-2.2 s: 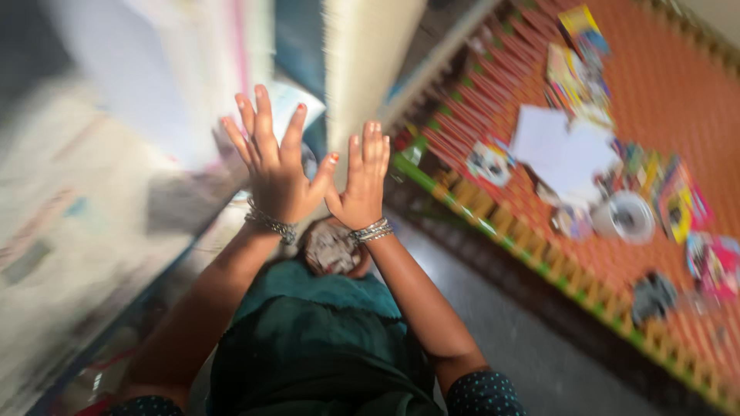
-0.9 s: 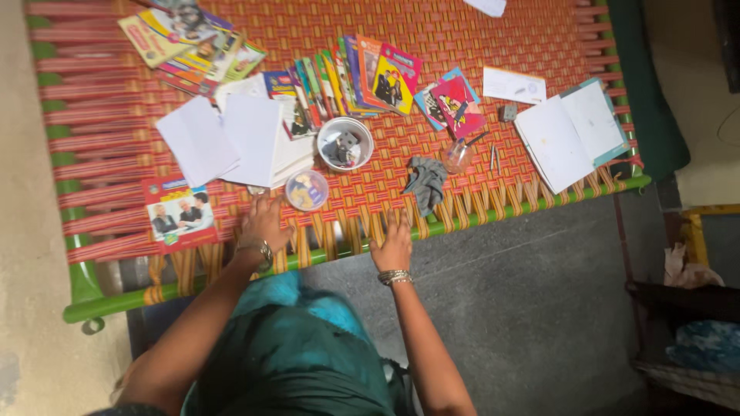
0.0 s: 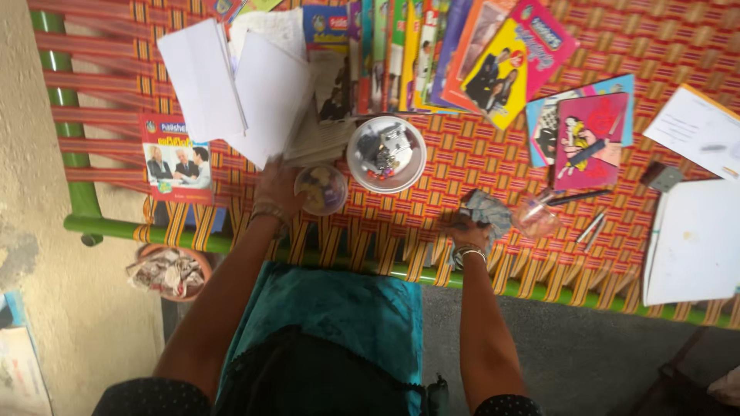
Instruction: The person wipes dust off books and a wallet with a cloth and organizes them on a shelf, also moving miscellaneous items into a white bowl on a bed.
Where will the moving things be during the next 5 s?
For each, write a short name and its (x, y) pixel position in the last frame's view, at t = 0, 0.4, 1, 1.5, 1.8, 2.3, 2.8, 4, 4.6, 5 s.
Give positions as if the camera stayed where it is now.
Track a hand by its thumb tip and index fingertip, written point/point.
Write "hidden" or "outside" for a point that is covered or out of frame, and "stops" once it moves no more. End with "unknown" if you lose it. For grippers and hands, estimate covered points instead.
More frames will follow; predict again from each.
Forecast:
stack of worn coverless books: (314, 129) (314, 129) (314, 129) (288, 137) (271, 117) (309, 219) (335, 236) outside outside outside
grey cloth: (486, 216) (439, 222) (426, 233) (426, 233) (426, 233) (426, 233) (426, 233) (426, 233) (426, 233) hidden
white paper sheet: (273, 98) (294, 104) (276, 108) stops
left hand: (306, 194)/(295, 165) (311, 177)/(303, 162) (301, 173)/(296, 168) (317, 163)/(315, 163) (299, 156)/(304, 159) (320, 270)/(328, 266) (340, 244)/(323, 227) outside outside outside
right hand: (444, 228)/(463, 216) (426, 231)/(431, 230) (366, 154)/(377, 142) (368, 147)/(387, 146) (354, 143)/(373, 141) (387, 261)/(387, 233) (391, 260)/(392, 253) outside outside outside

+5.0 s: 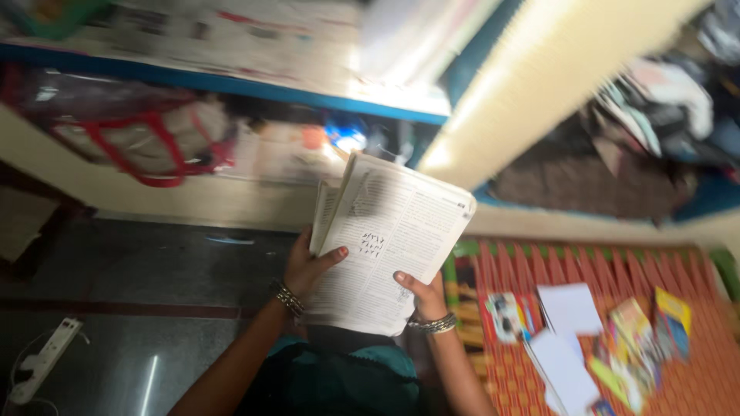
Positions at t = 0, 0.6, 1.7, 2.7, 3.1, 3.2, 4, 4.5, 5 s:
stack of worn coverless books: (384, 245) (361, 86) (339, 44) (371, 51) outside outside outside outside outside
left hand: (345, 250)/(333, 228) (302, 126)/(266, 89) (290, 68)/(271, 40) (309, 53)/(297, 23) (177, 25)/outside (133, 18)/outside outside outside outside
right hand: (400, 276)/(401, 250) (372, 141)/(374, 108) (343, 75)/(357, 70) (354, 96)/(388, 86) (254, 51)/(269, 22) (217, 41)/(225, 7) outside outside outside

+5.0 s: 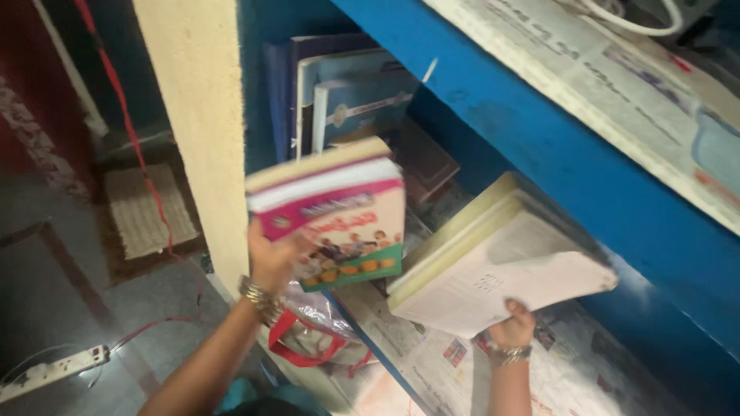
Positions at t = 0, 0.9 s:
stack of worn coverless books: (503, 260) (381, 174)
bunch of books with pink and green cover: (333, 220) (401, 276)
left hand: (309, 233)/(283, 206) (357, 286)/(352, 247)
right hand: (506, 303)/(512, 270) (434, 210)/(426, 184)

